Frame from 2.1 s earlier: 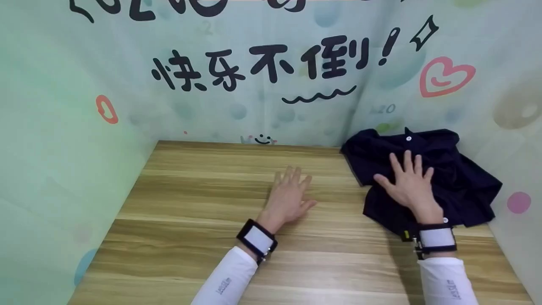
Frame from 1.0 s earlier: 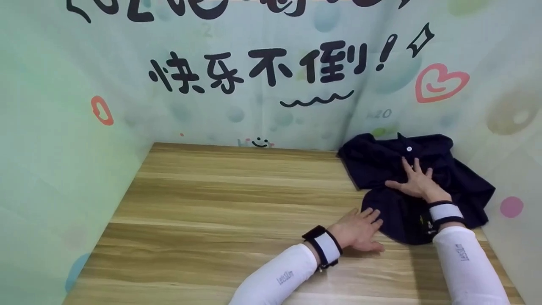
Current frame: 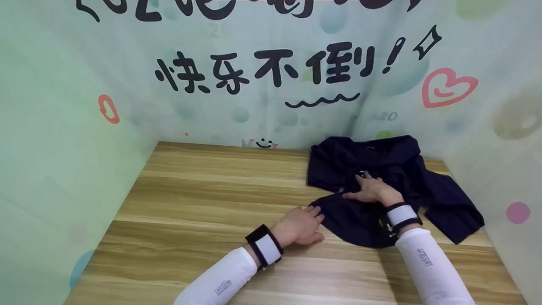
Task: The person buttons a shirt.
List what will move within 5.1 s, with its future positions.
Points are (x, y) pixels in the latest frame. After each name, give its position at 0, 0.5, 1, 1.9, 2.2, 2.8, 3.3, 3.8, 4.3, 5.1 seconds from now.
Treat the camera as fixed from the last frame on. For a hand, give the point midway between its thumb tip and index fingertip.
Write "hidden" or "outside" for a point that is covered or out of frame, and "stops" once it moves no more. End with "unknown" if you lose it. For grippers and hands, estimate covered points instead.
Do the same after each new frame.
navy button-up shirt: (377, 191) (347, 196) (341, 201) (321, 204) (302, 207) (294, 206) (294, 206) (297, 206) stops
left hand: (322, 219) (290, 223) (305, 183) (288, 190) (268, 191) (237, 175) (229, 173) (187, 177) (163, 176) (246, 200)
right hand: (348, 178) (316, 182) (360, 169) (339, 190) (323, 193) (335, 174) (353, 183) (374, 181) (393, 179) (358, 201)

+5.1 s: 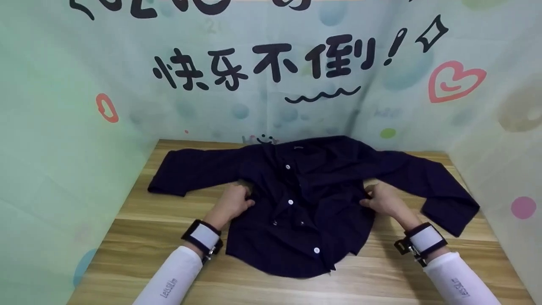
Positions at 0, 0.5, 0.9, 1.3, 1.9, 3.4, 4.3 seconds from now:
left hand: (248, 196) (235, 200) (237, 198) (258, 182) (261, 195) (268, 187) (257, 179)
right hand: (360, 194) (373, 186) (373, 193) (326, 173) (299, 170) (336, 176) (351, 156)

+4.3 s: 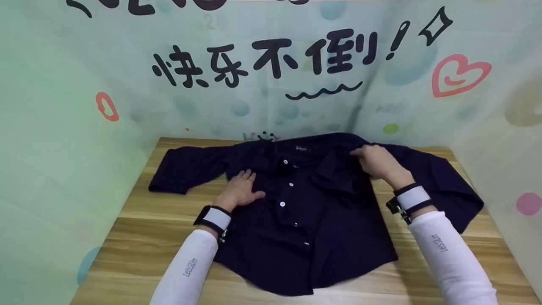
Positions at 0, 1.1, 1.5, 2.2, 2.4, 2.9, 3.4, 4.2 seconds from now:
left hand: (258, 176) (258, 178) (258, 178) (258, 178) (258, 179) (258, 179) (303, 193) (311, 210)
right hand: (353, 153) (317, 136) (324, 138) (341, 175) (323, 175) (308, 190) (360, 196) (365, 206)

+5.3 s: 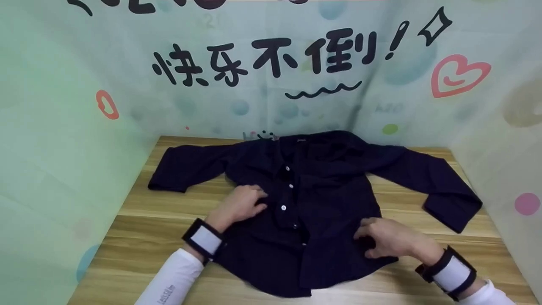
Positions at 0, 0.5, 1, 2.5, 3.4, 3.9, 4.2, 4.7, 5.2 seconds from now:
left hand: (267, 196) (253, 203) (254, 198) (254, 179) (255, 179) (258, 172) (271, 153) (285, 152) (283, 156)
right hand: (359, 237) (375, 246) (374, 232) (334, 157) (280, 156) (286, 152) stops

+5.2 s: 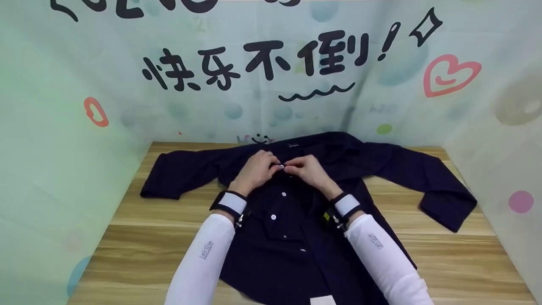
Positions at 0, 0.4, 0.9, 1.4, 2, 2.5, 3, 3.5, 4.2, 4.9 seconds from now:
left hand: (278, 159) (276, 160) (277, 162) (280, 158) (283, 156) (285, 158) (285, 159) (286, 163) (290, 166) (292, 165)
right hand: (284, 158) (303, 142) (303, 151) (308, 160) (297, 165) (292, 163) (290, 164) (290, 165) (292, 162) (293, 159)

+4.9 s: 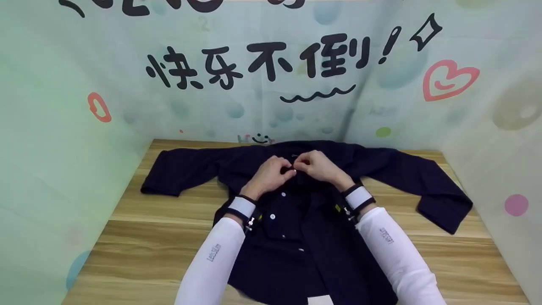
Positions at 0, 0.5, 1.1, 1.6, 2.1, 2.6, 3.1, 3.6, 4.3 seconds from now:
left hand: (292, 165) (289, 160) (275, 184) (279, 171) (284, 179) (280, 195) (275, 190) (266, 196) (276, 189)
right hand: (293, 159) (295, 153) (313, 175) (304, 164) (306, 161) (304, 178) (306, 172) stops

